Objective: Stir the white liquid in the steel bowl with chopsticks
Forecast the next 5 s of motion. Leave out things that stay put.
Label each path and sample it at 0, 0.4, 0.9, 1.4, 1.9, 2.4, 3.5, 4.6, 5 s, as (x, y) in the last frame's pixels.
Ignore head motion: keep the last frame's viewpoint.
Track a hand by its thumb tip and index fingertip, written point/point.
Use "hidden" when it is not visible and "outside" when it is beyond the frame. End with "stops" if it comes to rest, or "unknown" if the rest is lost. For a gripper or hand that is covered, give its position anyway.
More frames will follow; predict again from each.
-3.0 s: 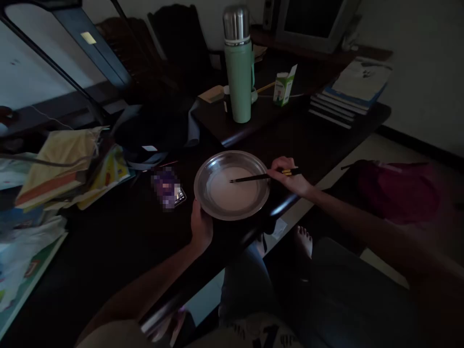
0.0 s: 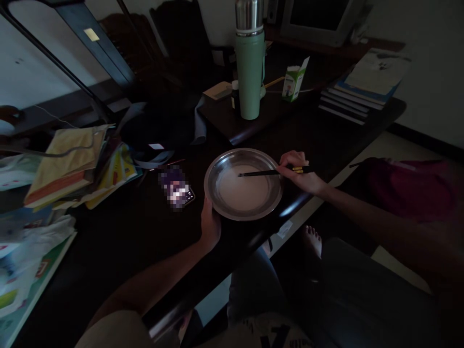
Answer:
black chopsticks with gold bands: (274, 172) (285, 184) (279, 170) (272, 185) (291, 176) (268, 177) (285, 170) (282, 187) (273, 170)
right hand: (275, 168)/(282, 173) (288, 175)/(300, 180) (279, 164)/(286, 169) (273, 180)/(279, 183) (291, 168)/(301, 173) (267, 174)/(273, 177) (286, 164)/(294, 169) (282, 180)/(290, 183) (272, 165)/(278, 169)

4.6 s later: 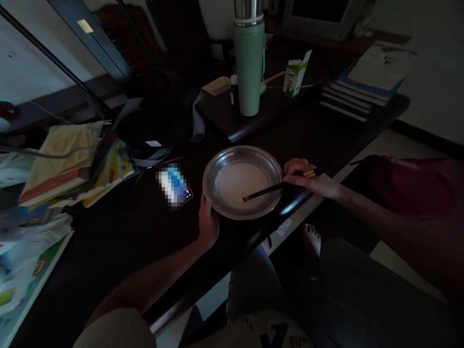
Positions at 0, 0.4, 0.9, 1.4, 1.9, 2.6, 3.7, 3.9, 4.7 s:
black chopsticks with gold bands: (281, 186) (273, 168) (283, 184) (277, 168) (274, 188) (291, 177) (267, 185) (268, 173) (266, 180)
right hand: (282, 178)/(290, 182) (272, 163)/(278, 168) (284, 178)/(292, 182) (276, 162)/(281, 167) (273, 184)/(279, 187) (289, 168)/(298, 173) (267, 181)/(273, 183) (267, 170)/(272, 173) (264, 178)/(268, 179)

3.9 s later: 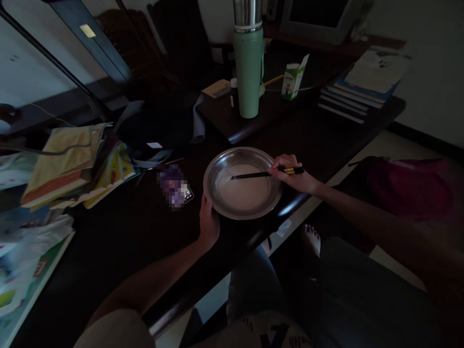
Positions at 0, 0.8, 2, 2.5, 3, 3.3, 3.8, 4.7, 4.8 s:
black chopsticks with gold bands: (268, 174) (265, 181) (283, 166) (270, 186) (289, 168) (279, 188) (283, 168) (284, 167) (290, 169)
right hand: (267, 171)/(271, 174) (264, 178)/(267, 180) (282, 159)/(288, 164) (268, 181)/(275, 184) (289, 161)/(296, 166) (278, 181)/(285, 185) (282, 160)/(287, 166) (282, 161)/(288, 165) (289, 162)/(297, 166)

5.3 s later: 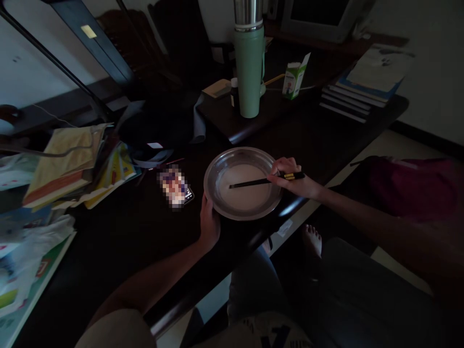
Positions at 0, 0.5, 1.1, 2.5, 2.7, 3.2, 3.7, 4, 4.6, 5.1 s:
black chopsticks with gold bands: (267, 181) (291, 176) (274, 170) (275, 188) (268, 180) (290, 180) (272, 173) (292, 172) (269, 176) (290, 181)
right hand: (266, 178)/(270, 180) (290, 166)/(300, 171) (273, 166)/(278, 171) (274, 182)/(282, 186) (267, 176)/(272, 179) (291, 172)/(301, 176) (271, 170)/(277, 173) (294, 164)/(303, 169) (267, 175)/(272, 178) (290, 173)/(299, 177)

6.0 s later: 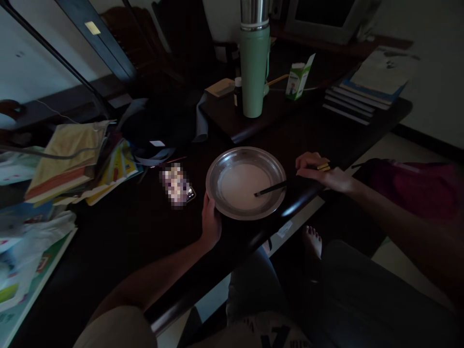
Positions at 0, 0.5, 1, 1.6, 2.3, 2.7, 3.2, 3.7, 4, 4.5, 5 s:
black chopsticks with gold bands: (293, 180) (277, 172) (283, 188) (289, 171) (278, 171) (290, 185) (272, 173) (278, 189) (270, 174) (285, 184) (283, 167)
right hand: (294, 172)/(303, 177) (276, 168)/(281, 172) (284, 181)/(291, 185) (290, 165)/(297, 169) (276, 166)/(282, 171) (290, 177)/(299, 182) (272, 169)/(277, 173) (279, 183)/(285, 186) (269, 170)/(274, 174) (285, 179)/(294, 182) (282, 161)/(288, 166)

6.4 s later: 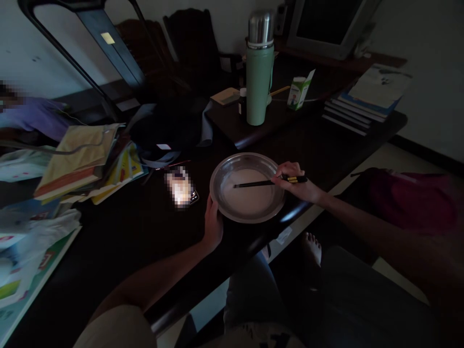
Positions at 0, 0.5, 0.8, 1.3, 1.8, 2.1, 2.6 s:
black chopsticks with gold bands: (270, 183) (287, 191) (273, 179) (286, 192) (289, 173) (290, 192) (281, 174)
right hand: (269, 180)/(274, 183) (287, 185)/(295, 189) (271, 177)/(275, 180) (288, 186)/(294, 190) (289, 167)/(295, 172) (291, 184)/(299, 188) (281, 169)/(286, 174)

